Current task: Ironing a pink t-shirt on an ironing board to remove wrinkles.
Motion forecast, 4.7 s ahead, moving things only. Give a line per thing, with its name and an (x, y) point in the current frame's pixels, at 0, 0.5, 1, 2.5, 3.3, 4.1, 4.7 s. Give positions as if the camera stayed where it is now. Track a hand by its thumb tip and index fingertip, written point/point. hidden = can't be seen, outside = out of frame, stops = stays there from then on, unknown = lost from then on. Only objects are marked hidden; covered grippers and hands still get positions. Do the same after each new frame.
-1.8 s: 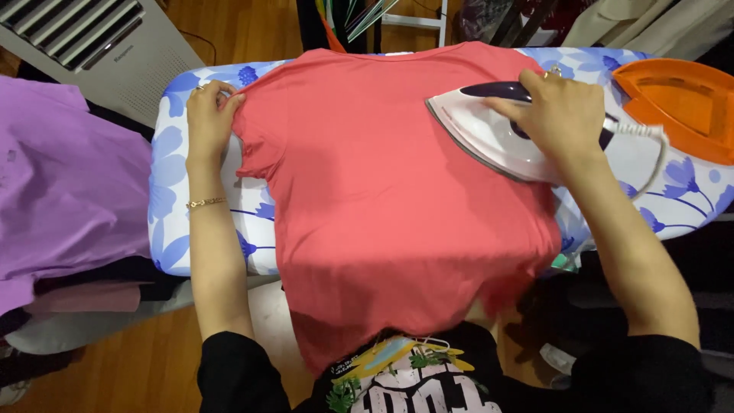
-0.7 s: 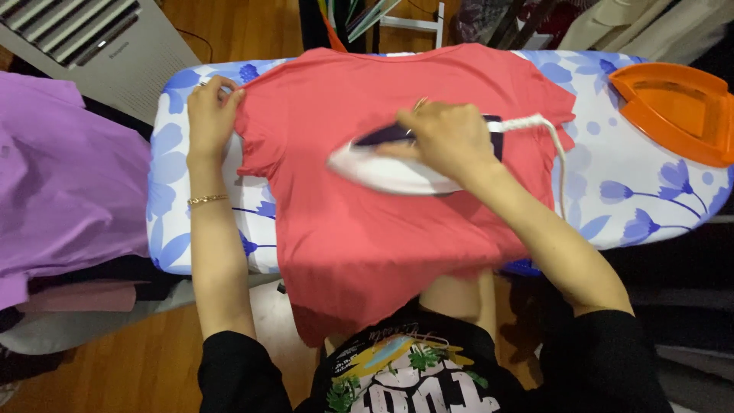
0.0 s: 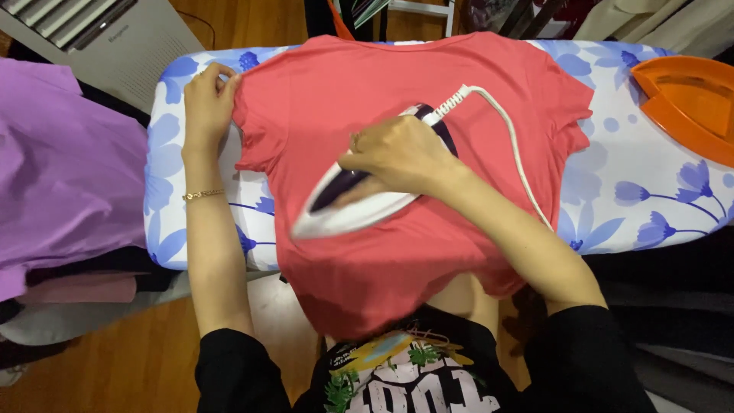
pink t-shirt: (419, 212) (399, 157) (397, 141) (399, 159) stops
white and purple iron: (373, 184) (389, 217) (454, 180) (513, 158) (543, 174) (521, 114) (502, 173)
right hand: (334, 206)/(375, 166) (347, 230)/(388, 204) (415, 173)/(470, 157) (479, 136)/(545, 132) (537, 126)/(583, 136) (519, 56)/(556, 65) (482, 135)/(529, 140)

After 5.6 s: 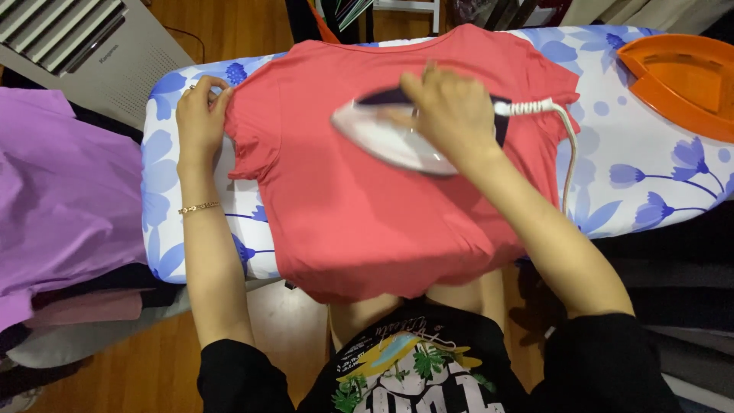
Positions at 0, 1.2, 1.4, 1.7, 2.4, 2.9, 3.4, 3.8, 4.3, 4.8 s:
pink t-shirt: (396, 181) (400, 142) (398, 163) (398, 172) (398, 175) (408, 183) (428, 189) (420, 189) (413, 184) (412, 175)
white and purple iron: (419, 130) (379, 201) (406, 224) (457, 210) (408, 93) (470, 93) (477, 94) (499, 115) (523, 172) (506, 184)
left hand: (229, 90)/(227, 91) (225, 90)/(225, 91) (224, 91)/(225, 91) (225, 88)/(226, 88) (215, 90)/(215, 89) (237, 127)/(198, 104) (274, 202)/(277, 172) (265, 208)/(272, 178) (257, 193)/(265, 170) (259, 194)/(264, 173)
right hand: (378, 115)/(423, 92) (329, 219)/(371, 182) (357, 260)/(407, 225) (413, 228)/(468, 201) (366, 78)/(415, 57) (429, 72)/(490, 62) (433, 76)/(495, 64) (458, 107)/(525, 91) (497, 188)/(540, 153) (489, 206)/(505, 176)

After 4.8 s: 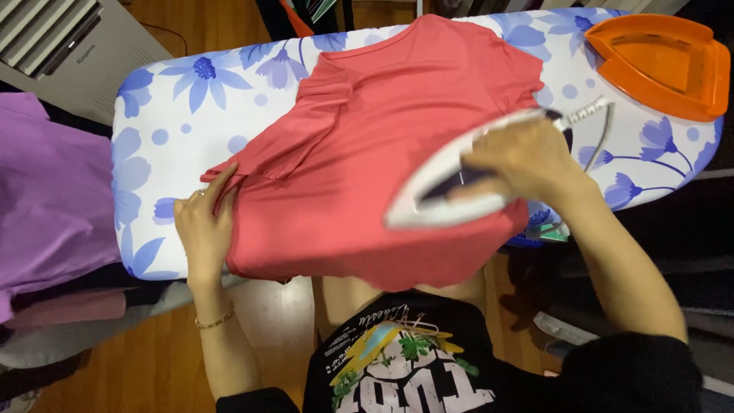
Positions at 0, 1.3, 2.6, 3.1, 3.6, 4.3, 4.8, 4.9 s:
pink t-shirt: (384, 166) (388, 162) (388, 162) (392, 153) (362, 138) (370, 137) (357, 144) (357, 144)
white and purple iron: (476, 172) (489, 213) (642, 129) stops
left hand: (232, 190)/(236, 169) (233, 190)/(236, 166) (302, 208)/(249, 151) (276, 111)/(276, 116) (212, 43)/(213, 51) (241, 20)/(242, 44) (220, 11)/(221, 17) (245, 33)/(246, 30)
right hand: (457, 194)/(472, 164) (458, 240)/(494, 211) (683, 230)/(716, 211) (477, 43)/outside (471, 4)/(454, 6) outside outside (401, 36)/(394, 18)

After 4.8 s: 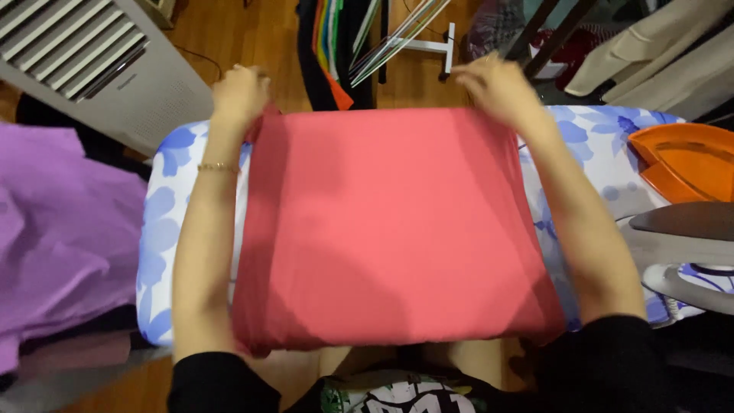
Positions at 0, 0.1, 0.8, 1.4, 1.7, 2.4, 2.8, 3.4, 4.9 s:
white and purple iron: (686, 252) (686, 252) (686, 252) (692, 196) (499, 218) (496, 229) (470, 205) (482, 178) (399, 166)
left hand: (263, 80)/(263, 83) (285, 104)/(286, 100) (256, 165)/(243, 131) (269, 224)/(253, 228) (262, 228)/(249, 245) (252, 230)/(243, 248) stops
right hand: (458, 78)/(452, 71) (438, 121)/(432, 101) (699, 239)/(731, 253) outside (490, 199)/(532, 181) (467, 219)/(515, 202) (438, 198)/(487, 176) (449, 160)/(499, 147) (354, 154)/(405, 130)

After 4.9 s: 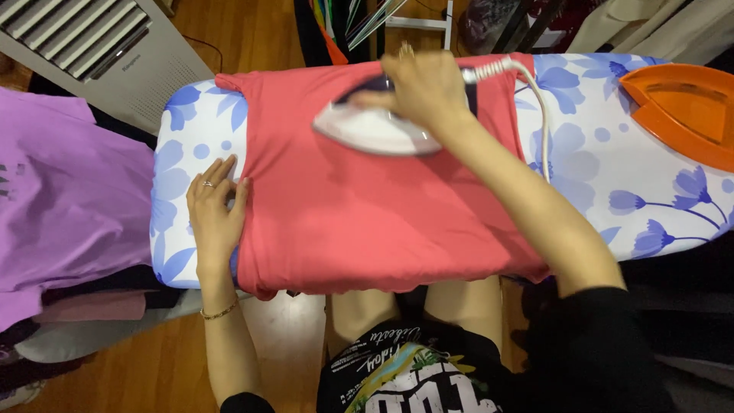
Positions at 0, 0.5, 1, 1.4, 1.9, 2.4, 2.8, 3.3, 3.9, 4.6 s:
pink t-shirt: (384, 181) (384, 181) (382, 151) (379, 186) (377, 211) (385, 177) (376, 167) (376, 175) stops
white and purple iron: (396, 117) (412, 210) (346, 216) (334, 126) (342, 161) (410, 239) (440, 204) (400, 99) (492, 99) (537, 235)
left hand: (247, 180)/(243, 202) (253, 190)/(242, 204) (242, 261)/(238, 280) (239, 256)/(240, 281) (243, 252)/(240, 273) (241, 253)/(239, 275) (238, 255)/(239, 279) (238, 256)/(239, 279) (232, 257)/(231, 279) (231, 256)/(230, 278)
right hand: (351, 103)/(401, 80) (374, 223)/(419, 192) (292, 234)/(347, 200) (281, 112)/(334, 88) (297, 159)/(335, 132) (375, 263)/(419, 232) (403, 209)/(463, 192) (361, 73)/(418, 69) (463, 74)/(525, 71) (509, 255)/(571, 233)

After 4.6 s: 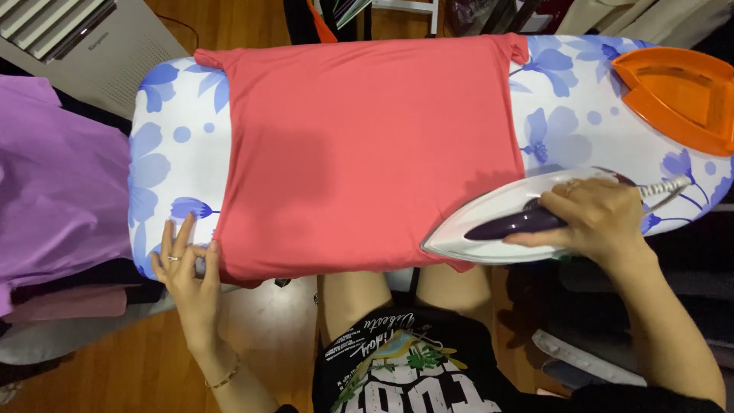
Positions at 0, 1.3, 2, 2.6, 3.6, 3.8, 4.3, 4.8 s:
pink t-shirt: (370, 158) (376, 159) (376, 161) (377, 160) (383, 170) (392, 165) (368, 18) (384, 45)
white and purple iron: (530, 218) (565, 252) (681, 167) (702, 179) stops
left hand: (216, 245)/(216, 269) (219, 245)/(218, 270) (217, 246)/(215, 271) (227, 252)/(219, 260) (245, 253)/(249, 237) (211, 209)/(227, 182) outside (167, 30)/outside
right hand: (502, 239)/(563, 215) (529, 256)/(557, 221) outside/(717, 205) (711, 226)/outside (522, 253)/(522, 265) (582, 186)/(554, 176) outside unknown

